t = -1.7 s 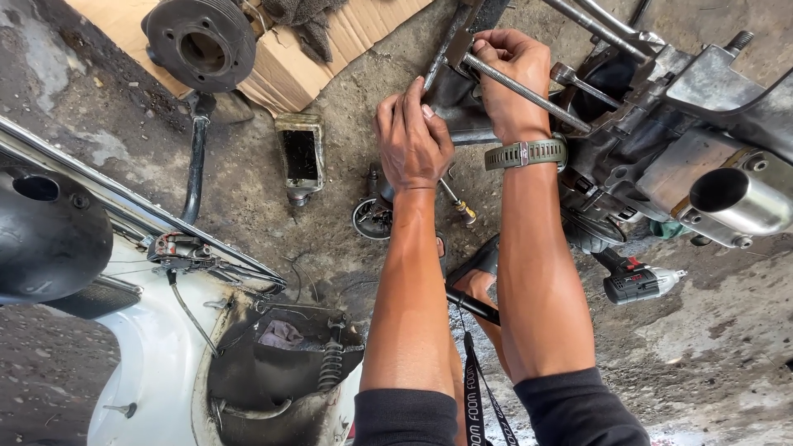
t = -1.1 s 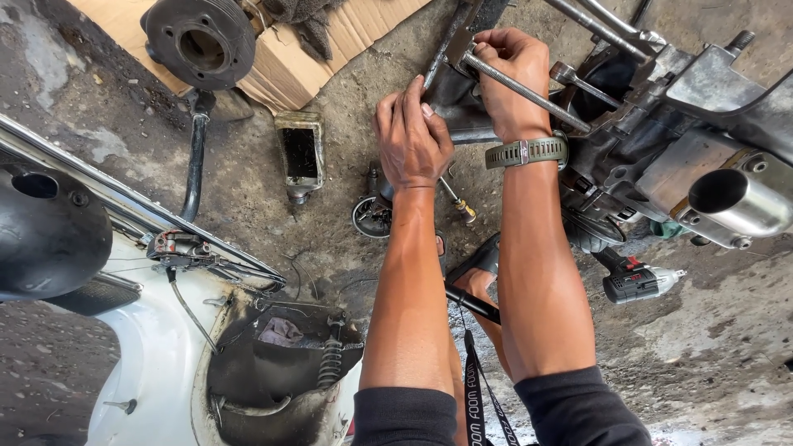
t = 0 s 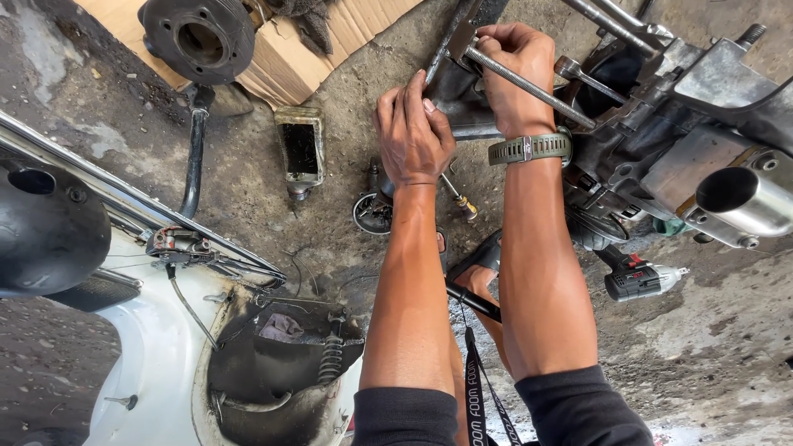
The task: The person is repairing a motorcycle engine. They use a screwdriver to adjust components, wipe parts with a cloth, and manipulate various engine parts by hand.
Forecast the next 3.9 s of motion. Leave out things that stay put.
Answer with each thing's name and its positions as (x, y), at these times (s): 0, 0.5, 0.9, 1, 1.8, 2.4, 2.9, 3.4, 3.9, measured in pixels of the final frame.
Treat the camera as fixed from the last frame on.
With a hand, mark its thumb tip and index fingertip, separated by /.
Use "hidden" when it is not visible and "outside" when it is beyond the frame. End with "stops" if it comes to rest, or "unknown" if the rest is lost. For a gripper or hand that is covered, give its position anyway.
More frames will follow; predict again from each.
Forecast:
right hand: (485, 43)/(475, 38) (488, 35)/(476, 39) (474, 33)/(478, 35) (475, 32)/(478, 35) (478, 37)/(468, 35) (479, 28)/(491, 43) (478, 32)/(490, 44) (475, 27)/(472, 45) (479, 21)/(478, 49)

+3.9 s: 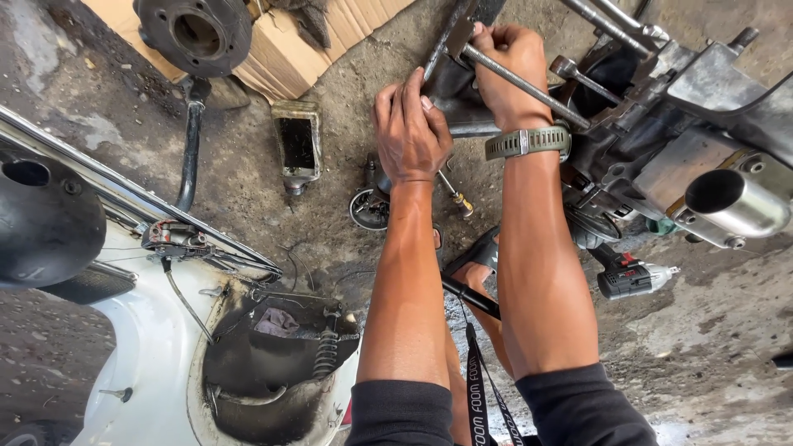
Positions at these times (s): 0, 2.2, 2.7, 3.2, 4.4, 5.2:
small metal nut: hidden (484, 236) (489, 242) (571, 341) outside hidden
right hand: (476, 21)/(476, 50) (484, 240)/(484, 226) (488, 248)/(488, 233) (571, 353)/(570, 329) outside outside

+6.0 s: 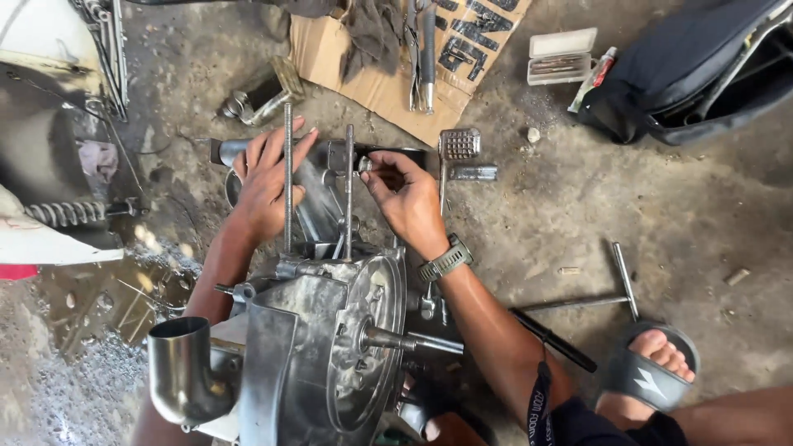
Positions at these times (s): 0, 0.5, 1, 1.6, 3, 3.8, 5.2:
right hand: (365, 176)/(372, 158) (363, 172)/(370, 159) (357, 168)/(365, 156) (360, 167)/(367, 157) (355, 165)/(353, 172) stops

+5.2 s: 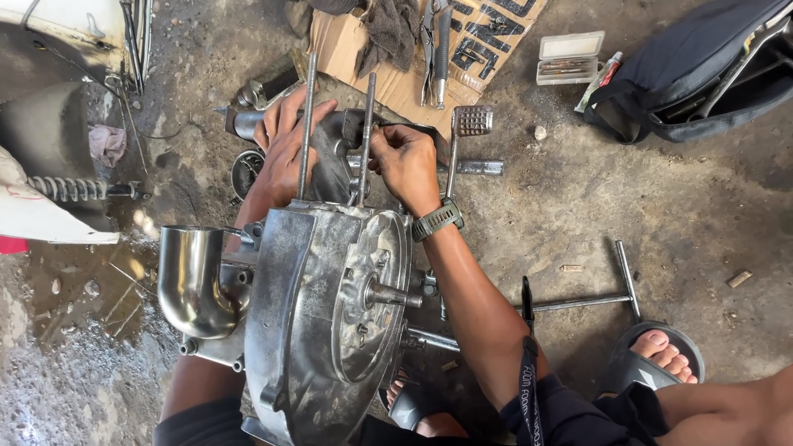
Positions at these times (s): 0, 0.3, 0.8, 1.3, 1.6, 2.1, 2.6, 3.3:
left hand: (312, 155)/(335, 105) (315, 150)/(333, 102) (302, 161)/(337, 106) (310, 139)/(336, 103) (309, 142)/(335, 101) (306, 147)/(330, 102) (139, 179)/(135, 165) (265, 191)/(259, 204)
right hand: (374, 131)/(371, 141) (370, 147)/(369, 142) (370, 132)/(372, 149) (371, 132)/(373, 149) (372, 132)/(373, 147) (365, 121)/(375, 153) (258, 224)/(312, 238) (399, 172)/(423, 173)

